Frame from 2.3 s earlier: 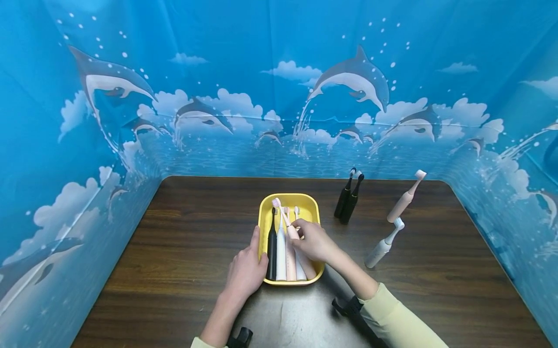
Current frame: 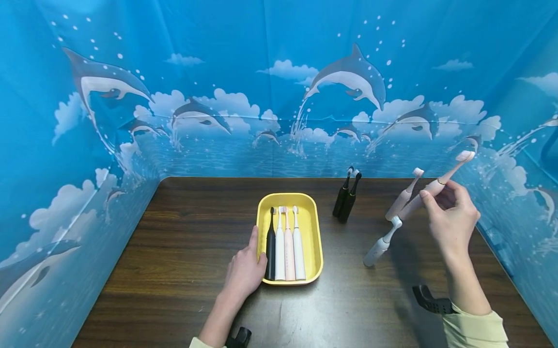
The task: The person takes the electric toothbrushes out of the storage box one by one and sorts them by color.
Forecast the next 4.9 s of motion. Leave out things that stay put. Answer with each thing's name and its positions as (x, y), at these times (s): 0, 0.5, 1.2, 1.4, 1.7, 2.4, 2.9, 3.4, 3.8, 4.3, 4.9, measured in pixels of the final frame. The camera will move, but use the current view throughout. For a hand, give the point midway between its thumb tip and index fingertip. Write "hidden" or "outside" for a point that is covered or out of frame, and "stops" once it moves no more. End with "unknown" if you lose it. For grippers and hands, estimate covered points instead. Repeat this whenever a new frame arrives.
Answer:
pink electric toothbrush: (431, 191) (427, 203) (416, 204) (414, 204) stops
right hand: (426, 185) (425, 197) (412, 201) (409, 202) (408, 201) (421, 192) (441, 182) (392, 188) (322, 197) (290, 210) (290, 212)

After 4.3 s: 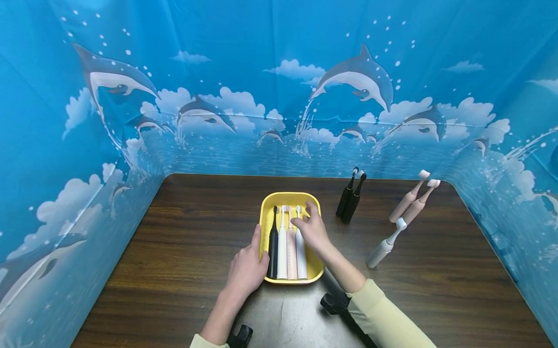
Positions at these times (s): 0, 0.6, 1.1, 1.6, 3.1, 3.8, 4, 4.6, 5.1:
white electric toothbrush: (301, 246) (301, 246) (299, 243) (297, 242) (370, 256) (401, 263) (398, 259) (395, 254) (393, 255)
right hand: (294, 210) (293, 212) (285, 219) (282, 235) (360, 250) (396, 256) (394, 253) (388, 250) (410, 255)

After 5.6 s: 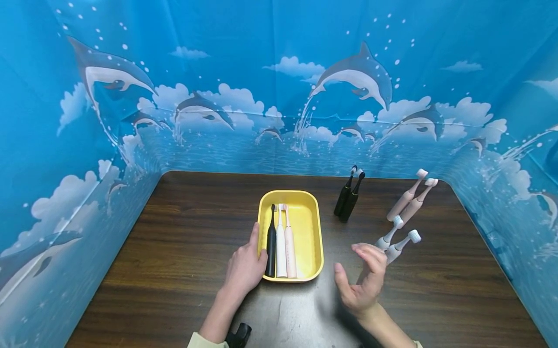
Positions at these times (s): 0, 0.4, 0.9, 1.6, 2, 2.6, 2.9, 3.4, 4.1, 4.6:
pink electric toothbrush: (289, 244) (289, 244) (289, 244) (291, 245) (293, 244) (293, 243) (298, 238) (327, 199) (399, 168) (436, 186)
right hand: (343, 257) (303, 224) (284, 212) (284, 217) (277, 229) (278, 235) (284, 229) (316, 190) (389, 157) (425, 180)

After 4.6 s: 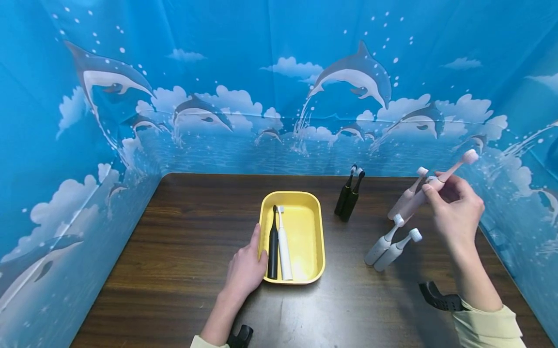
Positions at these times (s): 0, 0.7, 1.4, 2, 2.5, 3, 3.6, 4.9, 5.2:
pink electric toothbrush: (436, 185) (433, 209) (426, 210) stops
right hand: (425, 179) (429, 203) (424, 203) (464, 193) (462, 184) (362, 194) (304, 206) (276, 232) (275, 237)

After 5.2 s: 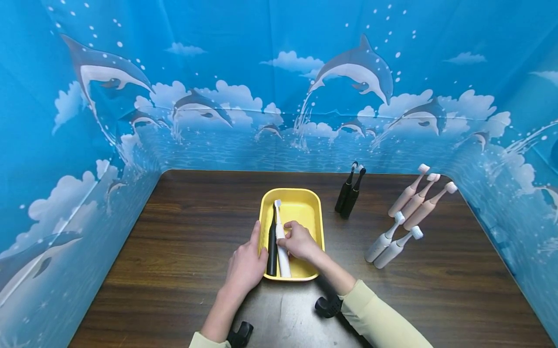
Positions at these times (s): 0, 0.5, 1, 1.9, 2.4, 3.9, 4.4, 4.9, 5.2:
white electric toothbrush: (282, 242) (281, 240) (281, 234) (295, 214) (311, 206) (356, 235) (375, 251) (385, 256) (388, 258)
right hand: (274, 234) (271, 236) (272, 229) (289, 211) (305, 205) (347, 237) (371, 253) (380, 257) (383, 260)

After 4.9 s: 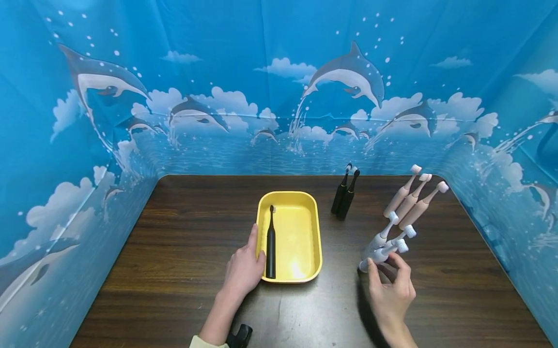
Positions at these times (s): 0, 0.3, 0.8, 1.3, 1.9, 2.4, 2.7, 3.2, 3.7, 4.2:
right hand: (376, 257) (378, 260) (380, 258) (380, 258) (375, 254) (306, 226) (284, 215) (269, 230) (265, 235) (259, 246)

